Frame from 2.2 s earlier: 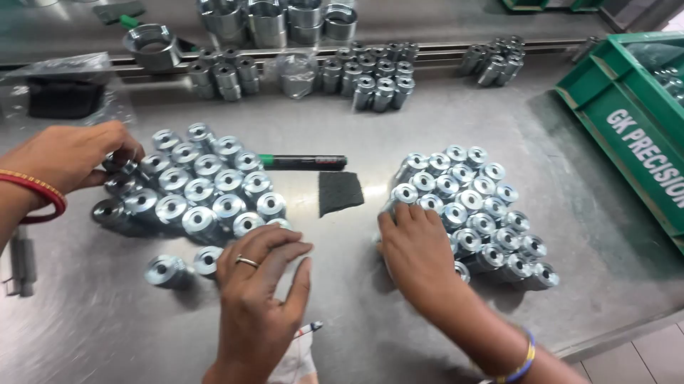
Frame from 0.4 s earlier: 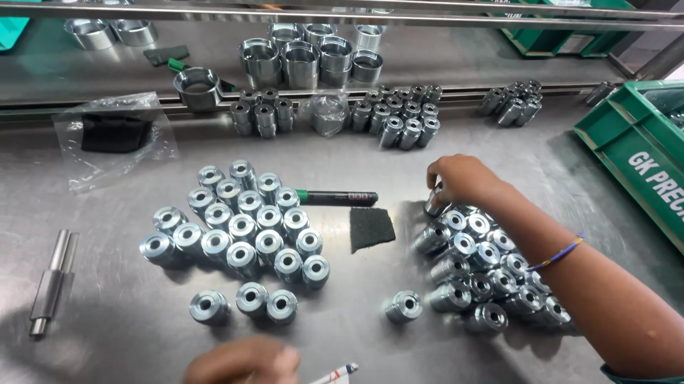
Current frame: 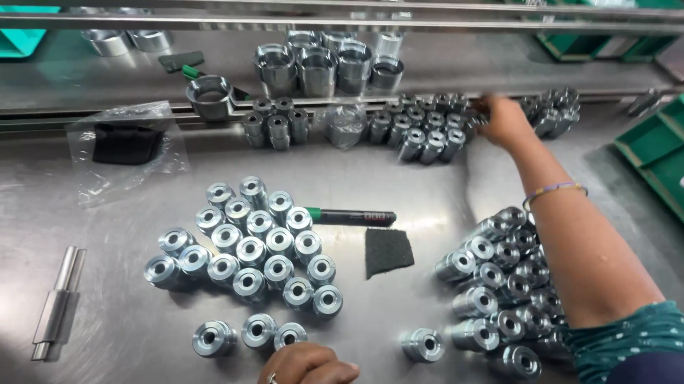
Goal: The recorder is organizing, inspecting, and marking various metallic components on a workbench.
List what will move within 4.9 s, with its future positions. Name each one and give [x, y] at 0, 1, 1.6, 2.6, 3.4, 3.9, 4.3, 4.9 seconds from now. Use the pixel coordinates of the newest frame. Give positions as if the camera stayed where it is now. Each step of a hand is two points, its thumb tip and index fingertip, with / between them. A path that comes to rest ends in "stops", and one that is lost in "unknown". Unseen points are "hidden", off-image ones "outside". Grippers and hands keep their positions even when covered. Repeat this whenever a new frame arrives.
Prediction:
stepped steel bushing: [423, 346] [404, 311] [395, 323] hidden [232, 369] stops
stepped steel bushing: hidden hidden [445, 271] [439, 276] [395, 345] [409, 334] [388, 335] [330, 328]
left hand: [350, 376]/[347, 370] [407, 310]/[399, 279] [393, 345]/[384, 299] [337, 291]/[324, 249] [412, 346]/[405, 323] [406, 362]/[398, 311] [380, 360]/[392, 303] [316, 313]/[312, 283]
right hand: [478, 134]/[477, 111] [415, 270]/[405, 311] [418, 341]/[412, 294] [440, 284]/[436, 258] [406, 302]/[406, 345] [426, 355]/[422, 305] [418, 350]/[428, 299] [406, 310]/[411, 273]

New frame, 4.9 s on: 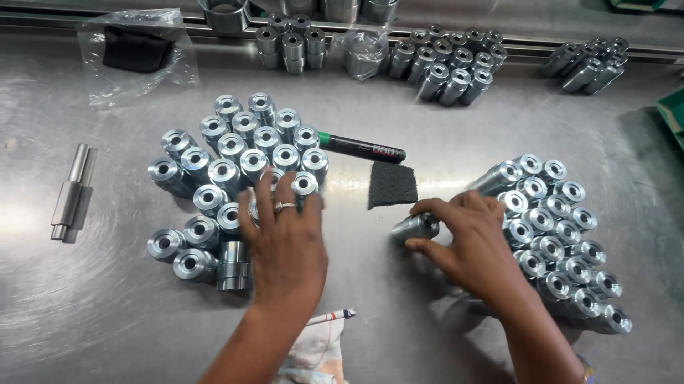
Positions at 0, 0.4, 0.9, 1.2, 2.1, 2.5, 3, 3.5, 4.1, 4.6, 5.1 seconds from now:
stepped steel bushing: [328, 240] [281, 228] stops
stepped steel bushing: [416, 228] [392, 280] [401, 247] [407, 248] [332, 219] [305, 209] stops
stepped steel bushing: hidden hidden hidden hidden [441, 224] [384, 263] [395, 242] [410, 256] [330, 200] [327, 185] [327, 185]
stepped steel bushing: hidden hidden hidden hidden hidden hidden hidden hidden [411, 245] [384, 268] [409, 246]
left hand: [317, 233]/[317, 203] [405, 269]/[406, 255] [402, 277]/[399, 232] [404, 284]/[403, 234] [323, 225]/[331, 201] [400, 271]/[394, 235] [397, 275]/[397, 232] [403, 284]/[406, 237] [335, 221]/[347, 195] [386, 245]/[391, 249] [398, 278]/[398, 230]
right hand: [408, 242]/[418, 209] [410, 242]/[376, 252] [420, 267]/[418, 231] [423, 277]/[430, 229] [432, 233]/[438, 203] [411, 230]/[388, 255] [417, 261]/[416, 230] [410, 284]/[431, 231] [408, 252]/[411, 225] [406, 233]/[368, 247] [428, 263]/[422, 228]

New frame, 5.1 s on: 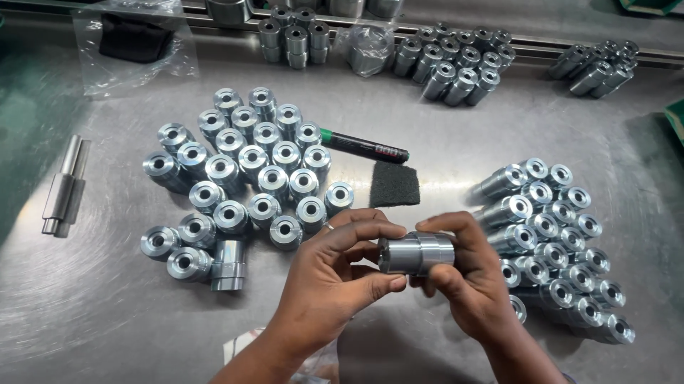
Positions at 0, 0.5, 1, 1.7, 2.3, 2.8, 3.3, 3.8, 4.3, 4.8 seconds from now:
stepped steel bushing: [417, 254] [389, 261] [342, 217] [338, 211] stops
stepped steel bushing: hidden hidden [426, 263] [405, 255] [409, 258] [356, 247] [310, 237] stops
stepped steel bushing: hidden hidden hidden hidden hidden [477, 216] [387, 265] [404, 250] [411, 252] [411, 253]
left hand: [404, 285]/[405, 236] [394, 281]/[396, 242] [342, 234]/[341, 199] [408, 283]/[410, 236] [404, 286]/[408, 238] [366, 283]/[368, 244] [405, 275]/[401, 243] [404, 280]/[403, 231] stops
right hand: [435, 271]/[429, 235] [424, 274]/[441, 231] [422, 278]/[422, 248] [431, 236]/[406, 239] [416, 284]/[430, 240] [470, 227]/[486, 198] [410, 235]/[380, 243] [422, 260]/[416, 233] [440, 281]/[425, 227] [423, 279]/[423, 235]

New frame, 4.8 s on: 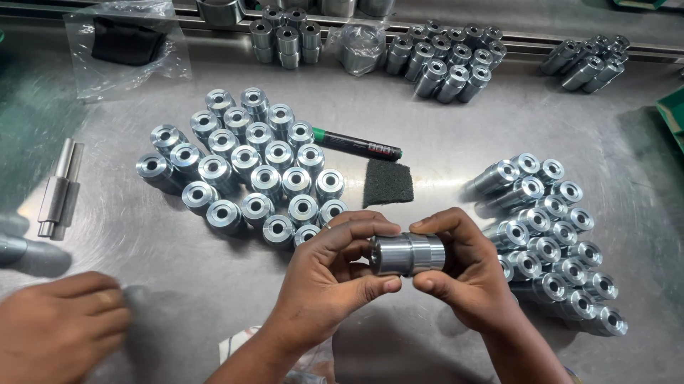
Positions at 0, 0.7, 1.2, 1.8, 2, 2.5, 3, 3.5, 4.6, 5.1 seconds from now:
stepped steel bushing: [407, 255] [392, 278] [351, 264] [282, 242] stops
stepped steel bushing: hidden [490, 184] [442, 205] [389, 286] [393, 285] [407, 264] [387, 264] hidden [293, 212] [293, 212]
stepped steel bushing: hidden hidden hidden [462, 242] [462, 242] [462, 242] [462, 242] [427, 250] [403, 260] [392, 274]
left hand: [400, 285]/[399, 236] [382, 274]/[385, 249] [332, 234]/[329, 177] [420, 301]/[417, 254] [396, 269]/[400, 268] [398, 291]/[400, 247] [393, 290]/[396, 233] [343, 243]/[351, 205] [400, 286]/[399, 241] [395, 291]/[402, 251]
right hand: [420, 280]/[420, 235] [482, 182]/[492, 145] [433, 220]/[447, 187] [406, 240]/[381, 261] [408, 243]/[381, 272] [428, 279]/[422, 245] [414, 266]/[437, 220] [432, 230]/[410, 242] [418, 280]/[416, 239] [434, 257]/[450, 219]

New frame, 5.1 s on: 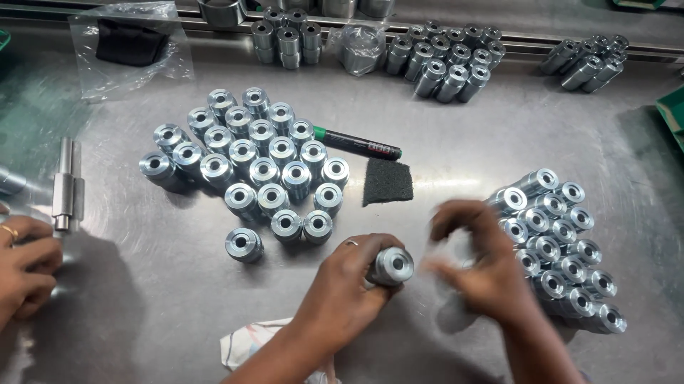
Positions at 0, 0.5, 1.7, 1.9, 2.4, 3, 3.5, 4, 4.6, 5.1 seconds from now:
stepped steel bushing: [392, 267] hidden [272, 231] [272, 231] [272, 231] [272, 231] [272, 231] [272, 231] [272, 231] hidden
stepped steel bushing: [498, 205] [478, 212] [404, 259] [407, 260] [355, 247] [300, 234] [300, 234] [300, 234] [300, 234] hidden
stepped steel bushing: hidden hidden [497, 237] [497, 237] [472, 237] [432, 247] [406, 258] [402, 254] [403, 269] [398, 273]
left hand: [396, 285]/[402, 245] [327, 245]/[330, 187] [399, 287]/[401, 240] [402, 291]/[404, 241] [348, 267]/[354, 241] [388, 261]/[384, 238] [402, 273]/[407, 240] [399, 284]/[399, 238] [411, 297]/[420, 265] [398, 288]/[428, 257]
right hand: [434, 252]/[450, 215] [472, 222]/[484, 196] [426, 281]/[421, 235] [418, 290]/[422, 246] [465, 231]/[490, 210] [437, 231]/[419, 228] [426, 227]/[391, 255] [410, 284]/[423, 242] [459, 231]/[440, 208] [447, 226]/[437, 217]

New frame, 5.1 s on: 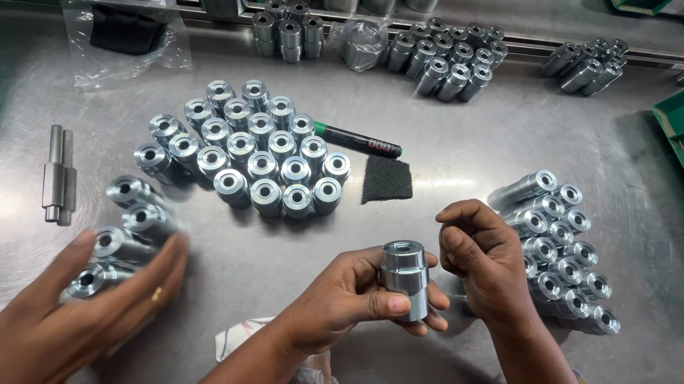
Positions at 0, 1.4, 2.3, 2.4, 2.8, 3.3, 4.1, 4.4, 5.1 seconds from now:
stepped steel bushing: [405, 279] hidden [232, 224] stops
stepped steel bushing: [523, 189] [515, 194] [394, 282] [398, 275] [408, 256] [409, 269] [333, 245] [303, 236] [303, 236]
stepped steel bushing: hidden hidden [523, 232] [523, 232] [523, 232] [523, 232] [468, 217] [421, 256] [409, 264]
left hand: [404, 294]/[432, 261] [339, 264]/[346, 239] [410, 276]/[409, 258] [398, 260]/[404, 256] [399, 284]/[400, 237] [404, 293]/[413, 245] [344, 243]/[346, 216] [392, 268]/[389, 230] [398, 285]/[399, 238]
right hand: [451, 230]/[441, 221] [508, 200]/[521, 181] [408, 240]/[388, 272] [413, 235]/[387, 275] [426, 282]/[427, 242] [408, 298]/[431, 249] [461, 231]/[475, 202] [441, 234]/[410, 238] [420, 287]/[426, 251]

